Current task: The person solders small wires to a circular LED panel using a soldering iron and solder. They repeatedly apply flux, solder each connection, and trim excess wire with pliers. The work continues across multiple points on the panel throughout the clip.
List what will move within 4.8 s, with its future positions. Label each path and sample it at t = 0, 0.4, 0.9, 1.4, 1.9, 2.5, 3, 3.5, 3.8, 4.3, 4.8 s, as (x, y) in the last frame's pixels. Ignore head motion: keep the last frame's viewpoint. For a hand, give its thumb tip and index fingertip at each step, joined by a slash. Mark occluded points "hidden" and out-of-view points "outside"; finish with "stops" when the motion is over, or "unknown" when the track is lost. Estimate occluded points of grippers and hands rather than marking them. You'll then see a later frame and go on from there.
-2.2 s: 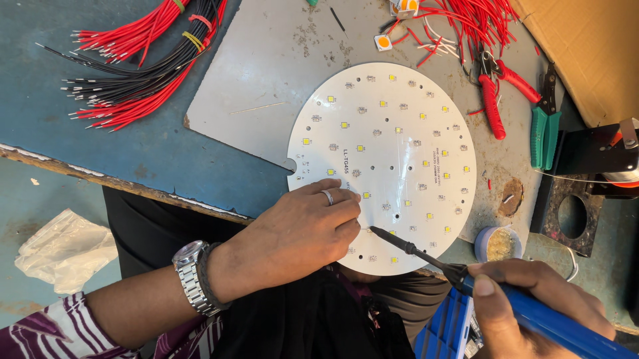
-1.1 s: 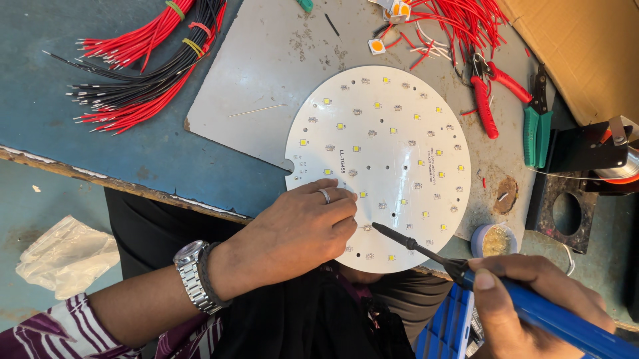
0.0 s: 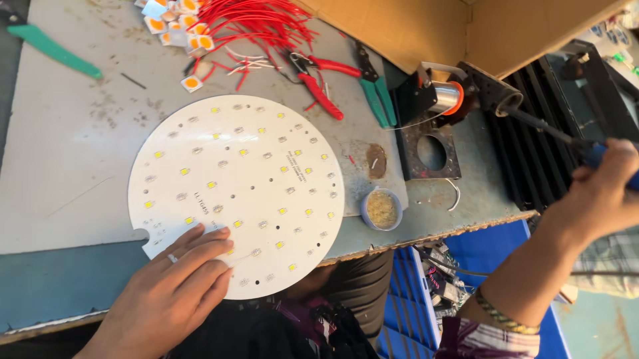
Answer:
blue soldering iron: (595, 155) (542, 125) (503, 123) stops
red-handled cutting pliers: (319, 76) (319, 76) (319, 76) (372, 59) (296, 242) (291, 245) (283, 246) (342, 85) (327, 87) stops
small blue flux cup: (381, 208) (381, 208) (381, 208) (381, 208) (381, 208) (381, 208) (381, 208) (381, 208) (381, 208) (345, 233) (333, 246)
short thin silver wire: (241, 259) (238, 253) (260, 249) (277, 247) (285, 245) (285, 245) (285, 244) (295, 246) (302, 248) (314, 250) (312, 266)
left hand: (227, 276)/(223, 261) (223, 272)/(217, 264) (252, 269)/(243, 268) (259, 270)/(257, 262) (300, 291)/(266, 252) (307, 290)/(270, 248) (272, 265)/(264, 254) (252, 259)/(246, 247) (236, 276)/(224, 267) (309, 272)/(299, 257) (315, 285)/(302, 274)
right hand: (622, 147)/(603, 151) (546, 111)/(549, 115) (336, 101)/(349, 40) (382, 76)/(383, 39) (360, 248)/(318, 215) (362, 242)/(321, 218) (355, 229)/(318, 210) (345, 93)/(348, 59) (400, 238)/(413, 150) (334, 252)/(374, 200) (324, 264)/(375, 224)

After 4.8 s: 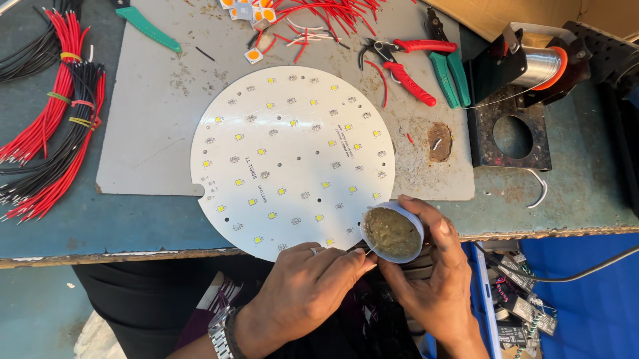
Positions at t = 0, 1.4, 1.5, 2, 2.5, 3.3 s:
small blue flux cup: (392, 233) (391, 245) (393, 248) (398, 247) (409, 246) (402, 241)
left hand: (369, 271)/(358, 258) (341, 252)/(347, 269) (343, 254)/(346, 270) (343, 262)/(342, 263) (346, 267)/(338, 262) (345, 267)/(335, 261)
right hand: (382, 253)/(443, 216) (380, 268)/(455, 219) (381, 270)/(459, 223) (384, 273)/(464, 218) (392, 269)/(479, 213) (388, 270)/(468, 202)

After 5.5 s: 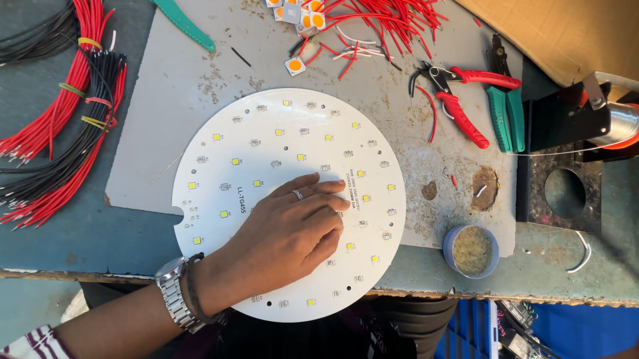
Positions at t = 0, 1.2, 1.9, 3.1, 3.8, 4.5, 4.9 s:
blue soldering iron: hidden (530, 290) (538, 282) (537, 276) (528, 283) (544, 281) (539, 280)
left hand: (337, 232)/(329, 231) (348, 236)/(346, 226) (343, 242)/(343, 228) (346, 233)/(348, 223) (348, 237)/(352, 223) (347, 238)/(354, 218) (348, 241)/(355, 218)
right hand: outside/(631, 284) (519, 273)/(522, 268) (543, 266)/(544, 264) (526, 258)/(526, 259) (490, 261)/(499, 252) (527, 257)/(530, 257) (511, 255)/(519, 251)

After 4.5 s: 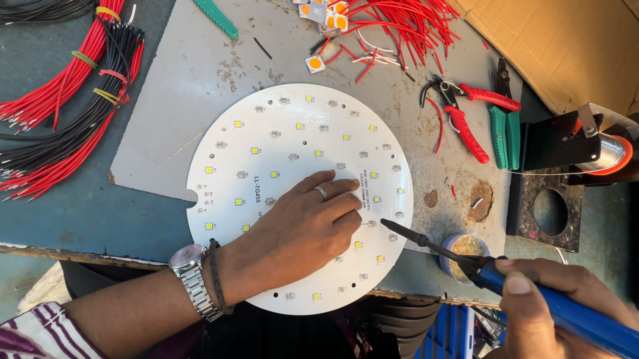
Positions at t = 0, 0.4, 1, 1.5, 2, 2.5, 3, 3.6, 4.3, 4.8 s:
blue soldering iron: (524, 293) (520, 292) (526, 293) (520, 286) (520, 285) (527, 286) (519, 282) (622, 297) outside outside
left hand: (341, 239)/(349, 220) (342, 242)/(350, 220) (342, 241)/(349, 220) (344, 244)/(354, 217) (343, 241)/(353, 215) (343, 244)/(353, 215) (343, 241)/(353, 216) (341, 234)/(344, 216) (348, 199)/(343, 197) (356, 204)/(359, 191)
right hand: (511, 269)/(512, 270) (497, 267)/(503, 264) (504, 271)/(511, 267) (497, 261)/(501, 262) (499, 262)/(506, 257) (507, 262)/(514, 259) (499, 254)/(504, 252) (595, 282)/(586, 281) outside (457, 141)/(476, 58)

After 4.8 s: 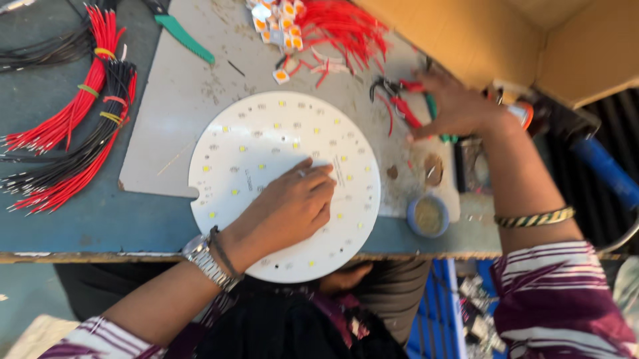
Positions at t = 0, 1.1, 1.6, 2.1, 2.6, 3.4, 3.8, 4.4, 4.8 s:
red-handled cutting pliers: (402, 98) (388, 205) (386, 204) (418, 121) (401, 109) stops
small blue flux cup: (428, 215) (428, 215) (428, 215) (428, 215) (428, 215) (386, 245) (374, 249) (388, 245) (411, 210)
short thin silver wire: hidden hidden hidden (341, 206) (307, 198) (347, 262) (339, 263) hidden hidden
left hand: (328, 207)/(329, 195) (330, 214)/(336, 200) (331, 215)/(336, 201) (323, 212)/(326, 203) (296, 202)/(292, 197) (329, 279)/(318, 278) (337, 285)/(323, 284) (314, 273)/(307, 269) (300, 261)/(293, 258)
right hand: (408, 140)/(410, 70) (411, 226)/(376, 183) (405, 224)/(374, 184) (408, 145)/(417, 100) (423, 223)/(442, 157) (360, 265)/(421, 222) (347, 269)/(407, 234) (365, 265)/(433, 225) (383, 229)/(455, 180)

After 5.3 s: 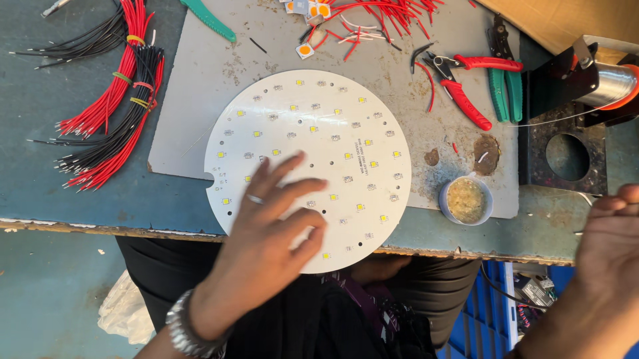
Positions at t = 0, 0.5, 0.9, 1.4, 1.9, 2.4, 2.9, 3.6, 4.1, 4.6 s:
blue soldering iron: hidden hidden hidden (583, 304) (545, 294) (541, 287) (554, 293) (548, 288) (533, 288) (571, 278)
left hand: (321, 232)/(313, 232) (334, 239)/(323, 238) (350, 247)/(341, 247) (358, 245)/(350, 245) (361, 244)/(357, 240) (361, 246)/(356, 240) (379, 256)/(356, 242) (393, 264)/(356, 242) (386, 256)/(357, 241) (364, 244)/(358, 239)
right hand: (638, 211)/(638, 194) (637, 202)/outside outside (566, 288)/(567, 284) (501, 271)/(514, 262) (498, 265)/(509, 257) (516, 271)/(528, 261) (504, 266)/(515, 255) (488, 265)/(503, 253) (530, 259)/(539, 248)

